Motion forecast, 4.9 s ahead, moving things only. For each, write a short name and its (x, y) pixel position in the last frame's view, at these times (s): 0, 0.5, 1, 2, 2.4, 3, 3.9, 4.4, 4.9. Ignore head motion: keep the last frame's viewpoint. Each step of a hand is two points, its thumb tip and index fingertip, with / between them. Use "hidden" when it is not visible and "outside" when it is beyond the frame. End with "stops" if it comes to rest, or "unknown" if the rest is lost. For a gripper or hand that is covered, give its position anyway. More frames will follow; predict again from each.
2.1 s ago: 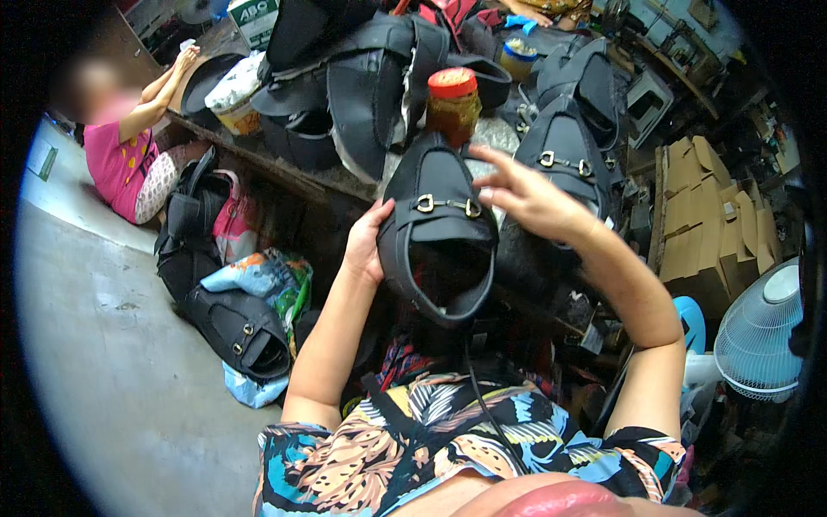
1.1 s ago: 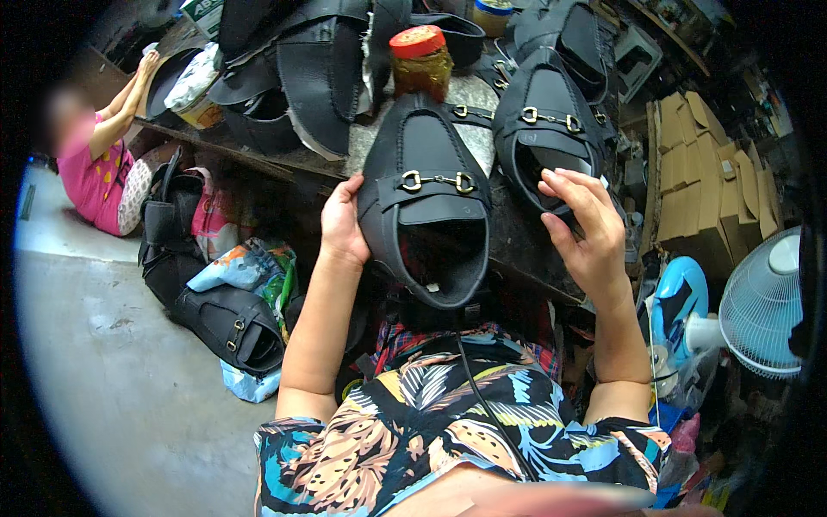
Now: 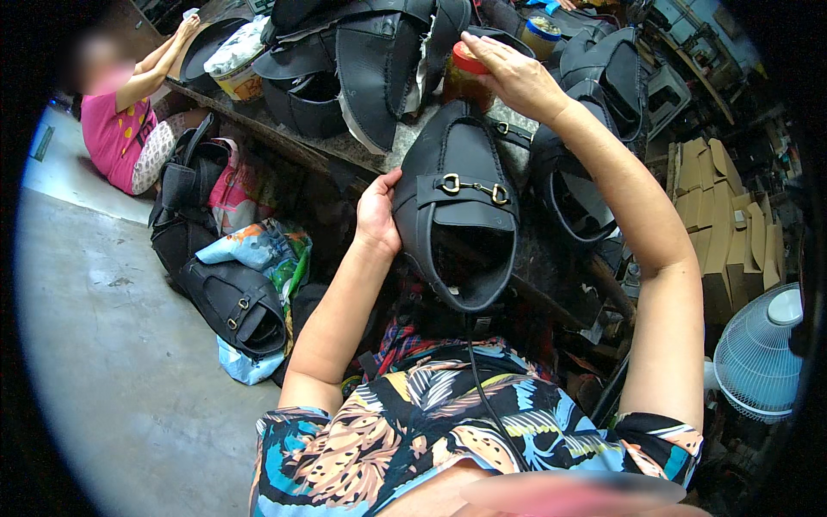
black loafer upper with gold buckle: (457, 207) (457, 207) (455, 201) (265, 265) (260, 310) (217, 339) hidden hidden hidden
black loafer upper with gold buckle: (569, 174) (569, 174) (569, 174) (562, 108) (310, 277) (288, 278) (245, 315) (229, 313) (229, 313)
left hand: (396, 170)/(414, 167) (396, 168)/(414, 166) (394, 166)/(416, 164) (199, 269)/(203, 247) (228, 319)/(228, 311) (332, 353)/(297, 292) (237, 329)/(227, 336) (368, 253)/(367, 235) (473, 169)/(476, 141)
right hand: (478, 75)/(465, 35) (478, 68)/(486, 50) (498, 52)/outside (663, 209)/(726, 175) (444, 287)/(438, 217) (356, 317)/(337, 318) (494, 266)/(471, 234) (583, 209)/(560, 184) (555, 203)/(547, 232)

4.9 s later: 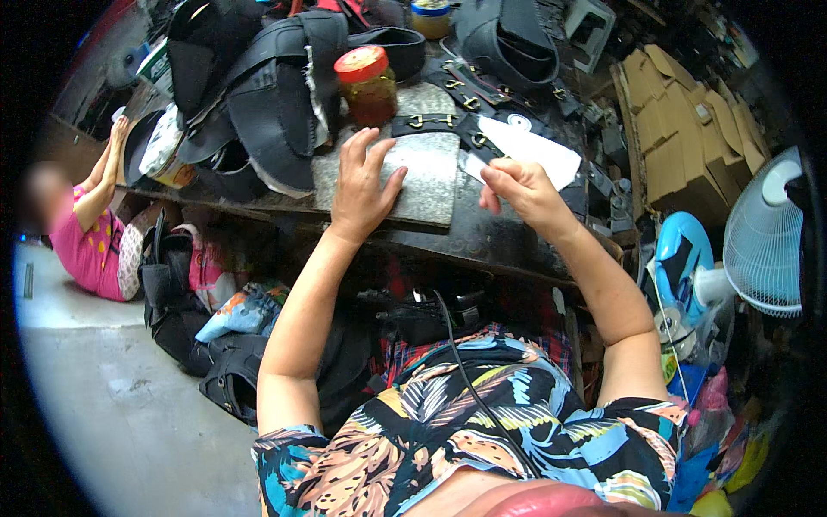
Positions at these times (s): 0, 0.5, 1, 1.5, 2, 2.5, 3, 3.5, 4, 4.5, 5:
black strap with gold buckle: (488, 147) (488, 147) (488, 147) (488, 147) (488, 147) (488, 147) (488, 147) (488, 147) (488, 147) (488, 147) (502, 121)
left hand: (400, 169)/(392, 142) (384, 98)/(354, 50) (381, 100)/(343, 58) (377, 101)/(342, 59) (377, 106)/(371, 72) (333, 120)/(331, 99) (383, 147)/(370, 117) (378, 143)/(362, 121) stops
right hand: (484, 170)/(489, 201) (367, 81)/(352, 52) (363, 78)/(360, 57) (438, 52)/(424, 28) (557, 60)/(549, 49) (427, 77)/(417, 65) (439, 43)/(435, 34) (464, 74)/(452, 56) (490, 106)/(484, 92) (493, 112)/(475, 86) (492, 115)/(479, 69)

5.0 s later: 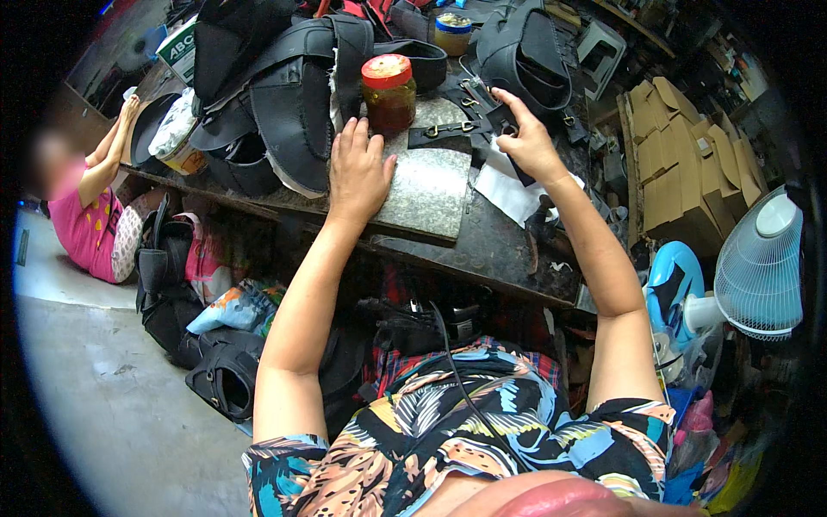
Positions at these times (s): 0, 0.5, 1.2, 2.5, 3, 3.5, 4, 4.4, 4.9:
black strap with gold buckle: (448, 129) (434, 144) (442, 146) stops
black strap with gold buckle: (513, 145) (490, 157) (456, 176) stops
black leather shoe upper: (419, 62) (419, 62) (427, 54) (450, 84) (454, 97) (454, 97) (454, 97) hidden hidden
plain black loafer upper: hidden hidden hidden hidden hidden hidden (402, 22) (456, 87) (398, 137)
plain black loafer upper: hidden hidden hidden hidden hidden hidden hidden (396, 15) (396, 49)
left hand: (391, 157)/(378, 135) (407, 163)/(398, 137) (397, 157)/(380, 131) (399, 156)/(380, 134) (400, 154)/(381, 135) (402, 153)/(383, 135) (399, 155)/(379, 128) (407, 165)/(392, 133) (307, 148)/(345, 126)
right hand: (504, 138)/(496, 92) (464, 152)/(452, 97) (473, 66)/(466, 54) (456, 66)/(465, 53) (289, 7)/outside outside outside (559, 96)/(566, 54) (506, 198)/(532, 129)

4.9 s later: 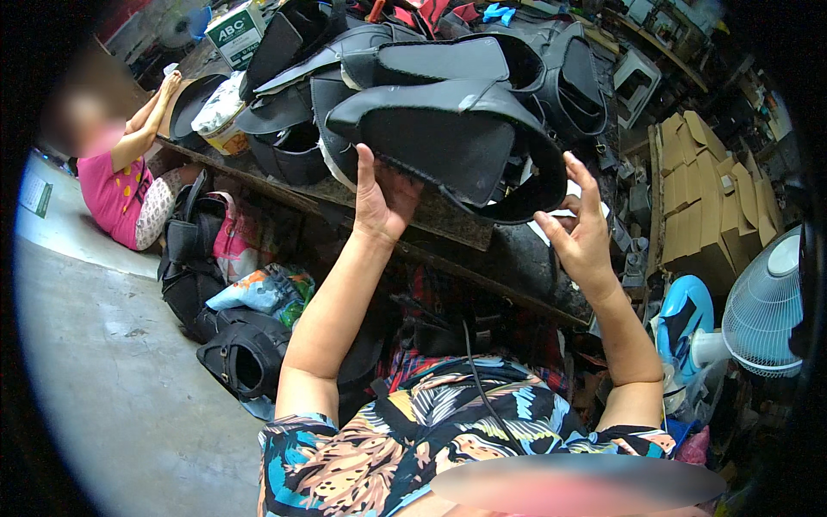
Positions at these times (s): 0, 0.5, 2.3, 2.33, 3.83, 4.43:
glue jar with red lid: (438, 105) (438, 105) (438, 105) (438, 105) (481, 84) (493, 97)
plain black loafer upper: (446, 146) (442, 152) (333, 217) stops
plain black loafer upper: (450, 62) (437, 65) (455, 233) (457, 232) stops
left hand: (358, 145)/(394, 129) (394, 147)/(407, 138) (247, 186)/(273, 161) (249, 186)/(275, 161) (243, 185)/(264, 167) (238, 188)/(265, 162)
right hand: (539, 214)/(569, 153) (539, 104)/(525, 70) (534, 49)/(537, 40) (527, 35)/(526, 23) (473, 77)/(480, 50) (473, 169)/(466, 136)

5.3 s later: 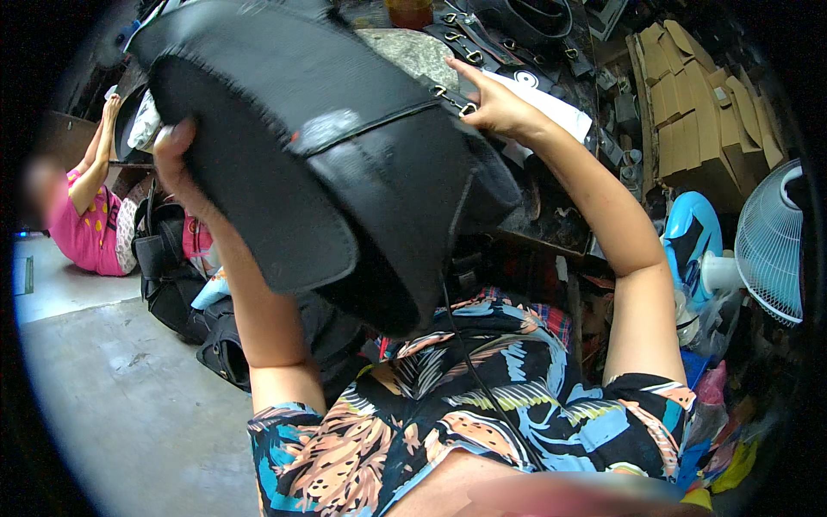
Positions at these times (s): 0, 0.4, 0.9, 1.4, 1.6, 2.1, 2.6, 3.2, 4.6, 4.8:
black strap with gold buckle: (504, 76) (535, 78) stops
black strap with gold buckle: (452, 101) (537, 99) hidden hidden hidden hidden (541, 104) stops
plain black loafer upper: (310, 155) (405, 112) (436, 98) (371, 157) (363, 164) (382, 152) (406, 111) (416, 128) stops
plain black loafer upper: (491, 181) (525, 136) (532, 94) (490, 109) (498, 107) (526, 76) outside outside hidden hidden
left hand: (183, 134)/(199, 108) (341, 47)/(354, 50) (407, 118)/(375, 117) (349, 213)/(345, 167) (321, 234)/(316, 188) (380, 253)/(382, 227) (453, 218)/(453, 184) (400, 219)/(397, 162) (370, 235)/(359, 180) (385, 237)/(377, 187)
right hand: (458, 120)/(444, 59) (549, 102)/(524, 38) (534, 117)/(530, 75) (539, 182)/(521, 146) (563, 191)/(546, 161) (581, 146)/(612, 112) outside outside (572, 97)/(561, 78) (557, 119)/(550, 85)

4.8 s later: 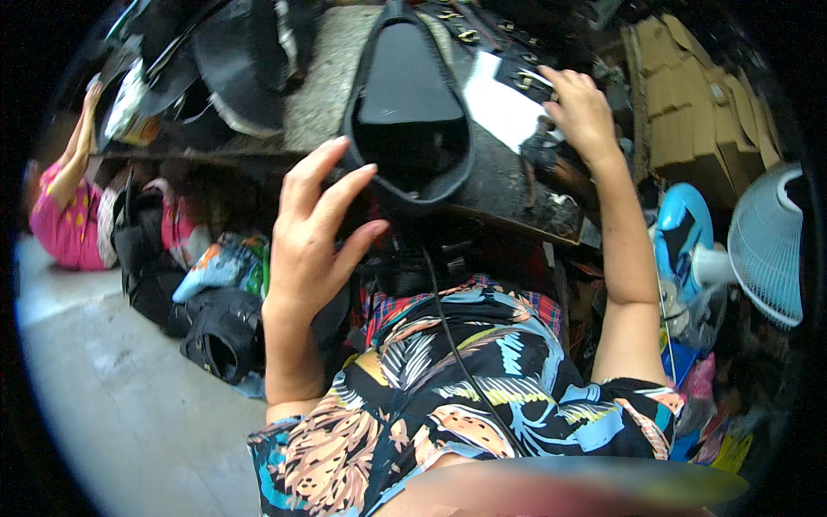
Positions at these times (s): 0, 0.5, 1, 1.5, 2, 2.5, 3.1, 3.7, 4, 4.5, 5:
black strap with gold buckle: (534, 85) (529, 101) (493, 123) (496, 148) (503, 160) (486, 157) (488, 153) (490, 169) (468, 179) (465, 176) (475, 170)
plain black loafer upper: (406, 110) (406, 110) (430, 135) (444, 132) (448, 134) (447, 133) (449, 133) (446, 136) stops
left hand: (372, 222)/(365, 168) (303, 160)/(325, 143) (372, 104)/(402, 106) (415, 110)/(436, 100) (422, 107)/(441, 99) (424, 107)/(443, 103) (429, 111)/(446, 107) unknown
right hand: (551, 104)/(545, 70) (549, 94)/(552, 74) (549, 93)/(539, 47) (544, 111)/(554, 54) (562, 122)/(550, 72) (532, 128)/(532, 77) (529, 125)/(532, 76) (543, 121)/(556, 77) (514, 137)/(529, 90) (511, 136)/(525, 92) (500, 138)/(514, 94)

